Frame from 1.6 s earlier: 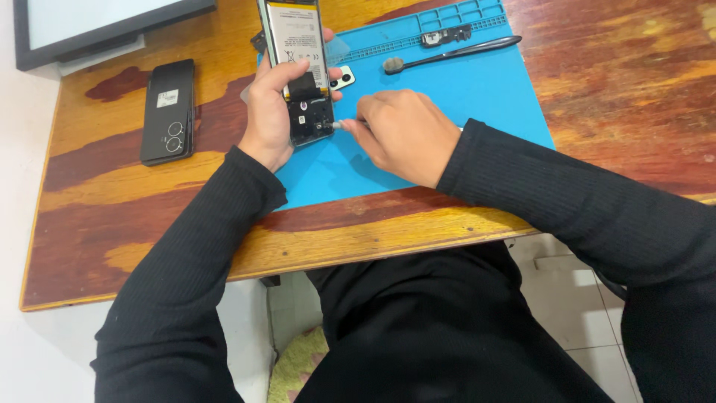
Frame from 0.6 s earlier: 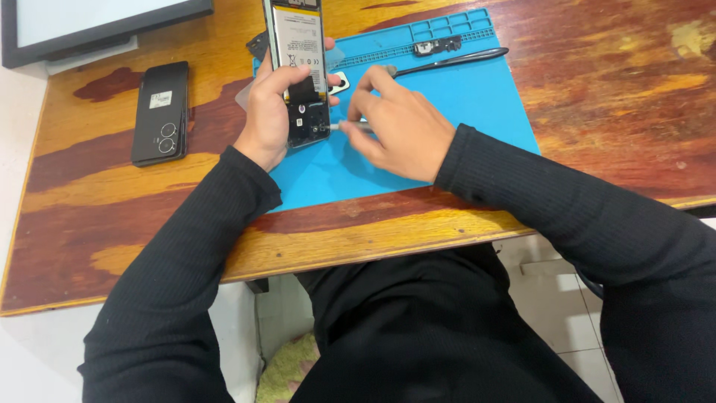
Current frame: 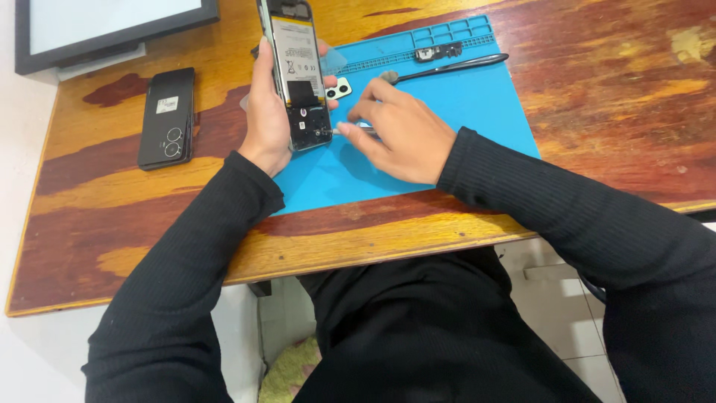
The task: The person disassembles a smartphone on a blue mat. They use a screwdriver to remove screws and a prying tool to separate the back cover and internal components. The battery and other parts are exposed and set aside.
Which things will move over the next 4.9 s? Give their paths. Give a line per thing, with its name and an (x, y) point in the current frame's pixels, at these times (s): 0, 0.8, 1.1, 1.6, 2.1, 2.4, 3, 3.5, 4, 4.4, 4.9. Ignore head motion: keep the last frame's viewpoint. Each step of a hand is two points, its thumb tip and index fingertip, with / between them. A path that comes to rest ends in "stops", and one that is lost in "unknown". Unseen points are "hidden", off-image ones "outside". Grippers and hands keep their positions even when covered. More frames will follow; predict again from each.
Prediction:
opened smartphone body with battery: (296, 67) (295, 64) (292, 71) (300, 69) (297, 69) (299, 62) (292, 71) (298, 74) (292, 79) (295, 78) (319, 80)
phone midframe with silver rim: (296, 67) (297, 64) (302, 65) (315, 60) (313, 60) (309, 60) (304, 64) (304, 73) (302, 65) (300, 68) (322, 82)
silver precision screwdriver: (361, 129) (364, 129) (359, 113) (356, 128) (352, 134) (350, 128) (353, 130) (349, 145) (356, 128) (360, 125) (397, 61)
left hand: (259, 43)/(315, 40) (263, 43)/(314, 43) (279, 45)/(285, 30) (331, 67)/(271, 23) (331, 65)/(267, 24) (316, 59)/(269, 19) (288, 57)/(267, 28) (257, 49)/(315, 45) (251, 44)/(311, 40) (253, 40)/(307, 34) (297, 60)/(332, 40)
right hand: (345, 134)/(355, 125) (344, 134)/(356, 124) (342, 152)/(364, 130) (349, 148)/(353, 139) (353, 154)/(357, 138) (348, 149)/(354, 129) (343, 149)/(360, 135) (355, 156)/(347, 124) (358, 140)/(360, 106) (360, 133)/(360, 103) (373, 67)/(390, 85)

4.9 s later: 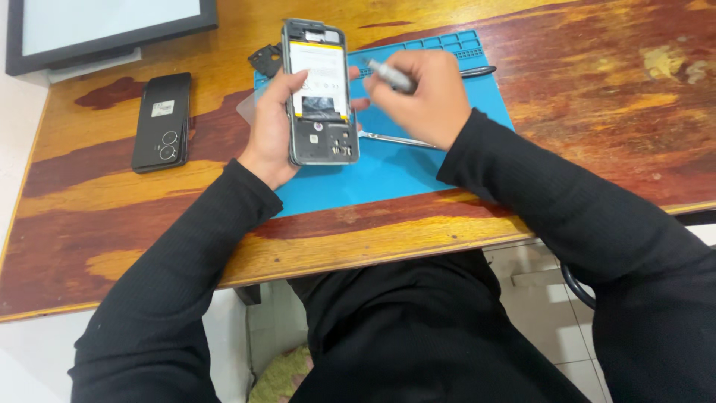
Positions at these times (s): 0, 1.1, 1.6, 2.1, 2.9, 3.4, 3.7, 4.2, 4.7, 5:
opened smartphone body with battery: (319, 92) (338, 116) (330, 121) (331, 121) (331, 122) (330, 146) (331, 147) (331, 146) (330, 144) (326, 136)
phone midframe with silver rim: (321, 93) (341, 116) (333, 120) (333, 120) (344, 128) (343, 159) (344, 160) (344, 163) (340, 164) (337, 161)
silver precision screwdriver: (392, 76) (394, 56) (380, 57) (383, 61) (391, 50) (371, 94) (372, 99) (374, 101) (376, 94) (368, 90)
left hand: (299, 72)/(332, 55) (341, 92)/(353, 84) (335, 83)/(351, 101) (335, 82)/(356, 104) (353, 105)/(346, 98) (355, 141)/(338, 135) (350, 139)/(339, 137) (355, 136)/(340, 132) (350, 127)/(343, 112) (345, 118)/(327, 109)
right hand: (370, 81)/(385, 98) (380, 65)/(381, 72) (373, 73)/(371, 78) (371, 76)/(370, 83) (388, 72)/(384, 71) (367, 113)/(376, 109) (368, 117)/(373, 115) (369, 122)/(376, 124) (371, 107)/(389, 124) (378, 49)/(388, 105)

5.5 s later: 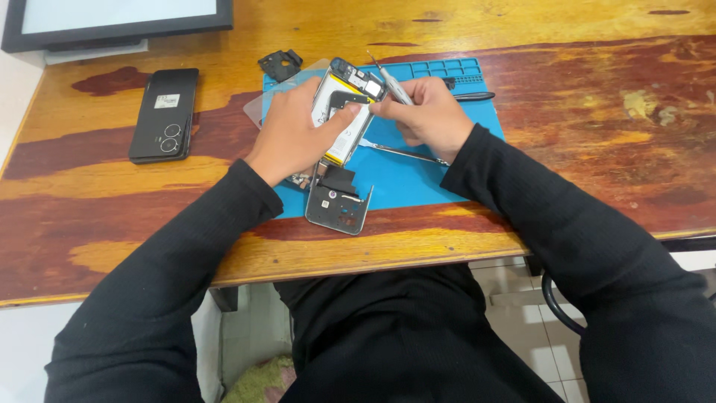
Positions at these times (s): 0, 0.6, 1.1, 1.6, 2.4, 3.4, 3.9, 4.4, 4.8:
opened smartphone body with battery: (333, 129) (334, 120) (335, 122) (319, 120) (321, 143) (326, 181) (320, 165) (311, 160) (311, 165)
phone midframe with silver rim: (339, 163) (342, 159) (342, 160) (314, 144) (281, 137) (282, 158) (272, 147) (270, 138) (271, 142)
silver precision screwdriver: (395, 87) (397, 85) (392, 86) (392, 116) (382, 111) stops
left hand: (356, 110)/(343, 103) (354, 103)/(340, 88) (354, 105)/(341, 77) (328, 78)/(345, 98) (349, 105)/(355, 151) (365, 160)/(340, 184) (356, 141)/(321, 172) (350, 143)/(325, 175) (350, 146)/(326, 178)
right hand: (376, 108)/(383, 115) (375, 104)/(377, 109) (371, 101)/(377, 111) (375, 121)/(392, 120) (392, 95)/(379, 89) (400, 78)/(395, 69) (388, 151)/(373, 139) (391, 156)/(376, 144) (387, 159)/(375, 148)

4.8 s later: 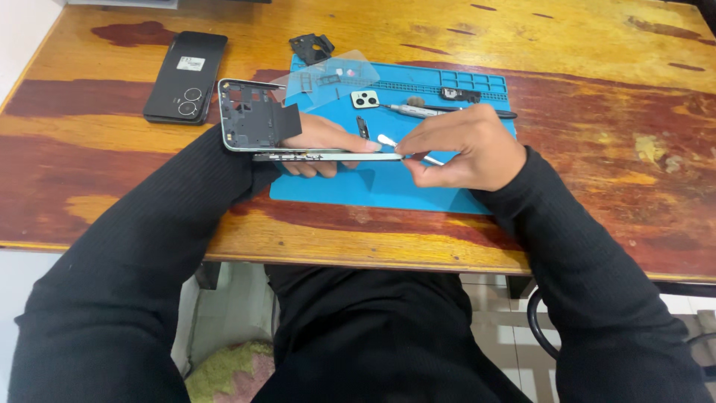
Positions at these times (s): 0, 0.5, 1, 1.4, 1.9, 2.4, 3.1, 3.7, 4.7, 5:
opened smartphone body with battery: (328, 157) (326, 172) (333, 184) (346, 181) (358, 164) (354, 161) (374, 164) stops
phone midframe with silver rim: (299, 125) (304, 136) (315, 150) (319, 156) (343, 147) (353, 164) (349, 173) (360, 194) (385, 159) (380, 131)
left hand: (375, 144)/(342, 172) (379, 161)/(378, 128) (354, 157)/(362, 142) (375, 162)/(345, 164) (378, 143)/(350, 125) (374, 129)/(369, 107) (332, 215)/(292, 155) (322, 254)/(345, 173) (353, 221)/(380, 143) (345, 177)/(372, 115)
right hand: (412, 164)/(403, 151) (389, 177)/(404, 172) (376, 172)/(376, 154) (397, 150)/(404, 140) (414, 134)/(421, 126) (408, 147)/(410, 135) (401, 164)/(396, 151) (413, 148)/(409, 134) (422, 125)/(419, 112) (405, 149)/(396, 138)

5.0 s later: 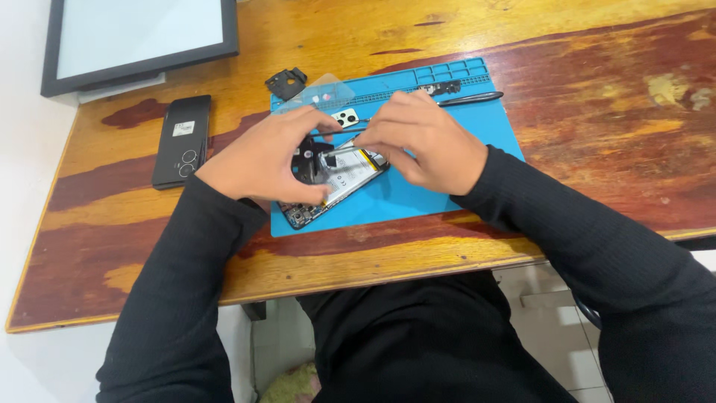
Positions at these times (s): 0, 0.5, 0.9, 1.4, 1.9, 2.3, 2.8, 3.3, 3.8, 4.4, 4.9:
left hand: (326, 194)/(336, 128) (332, 180)/(333, 153) (330, 177)/(332, 156) (329, 173)/(331, 157) (330, 171)/(330, 157) (329, 172)/(330, 158) (328, 172)/(330, 156) (328, 172)/(330, 156) (327, 174)/(329, 158) (324, 170)/(327, 156) (323, 168)/(327, 153)

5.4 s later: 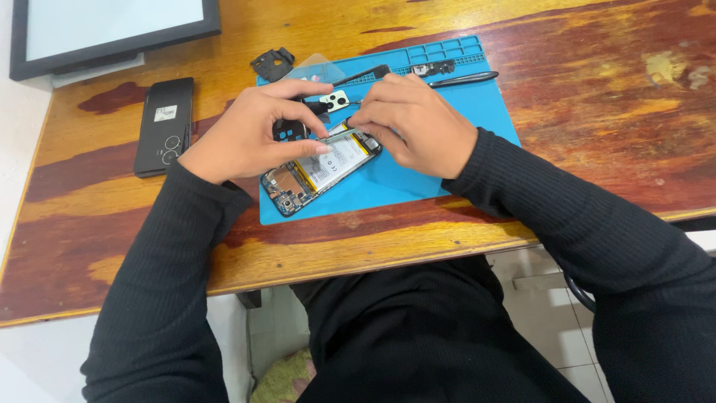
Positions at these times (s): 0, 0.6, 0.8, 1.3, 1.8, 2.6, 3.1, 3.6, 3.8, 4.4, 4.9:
phone midframe with silver rim: (332, 110) (335, 107) (335, 108) (337, 108) (321, 92) (222, 86) (215, 103) (219, 109) (220, 111) (227, 115) (228, 116)
left hand: (318, 152)/(320, 136) (319, 146)/(321, 134) (321, 145)/(322, 132) (327, 148)/(326, 133) (310, 132)/(310, 120) (232, 101)/(223, 101) (229, 119)/(226, 122) (234, 78)/(229, 57) (215, 80)/(204, 66) (229, 88)/(197, 81) (220, 81)/(227, 52)
right hand: (361, 133)/(355, 126) (368, 128)/(358, 122) (363, 139)/(358, 127) (362, 137)/(357, 125) (364, 130)/(363, 83) (365, 140)/(358, 105) (364, 143)/(358, 109) (364, 143)/(358, 109) stops

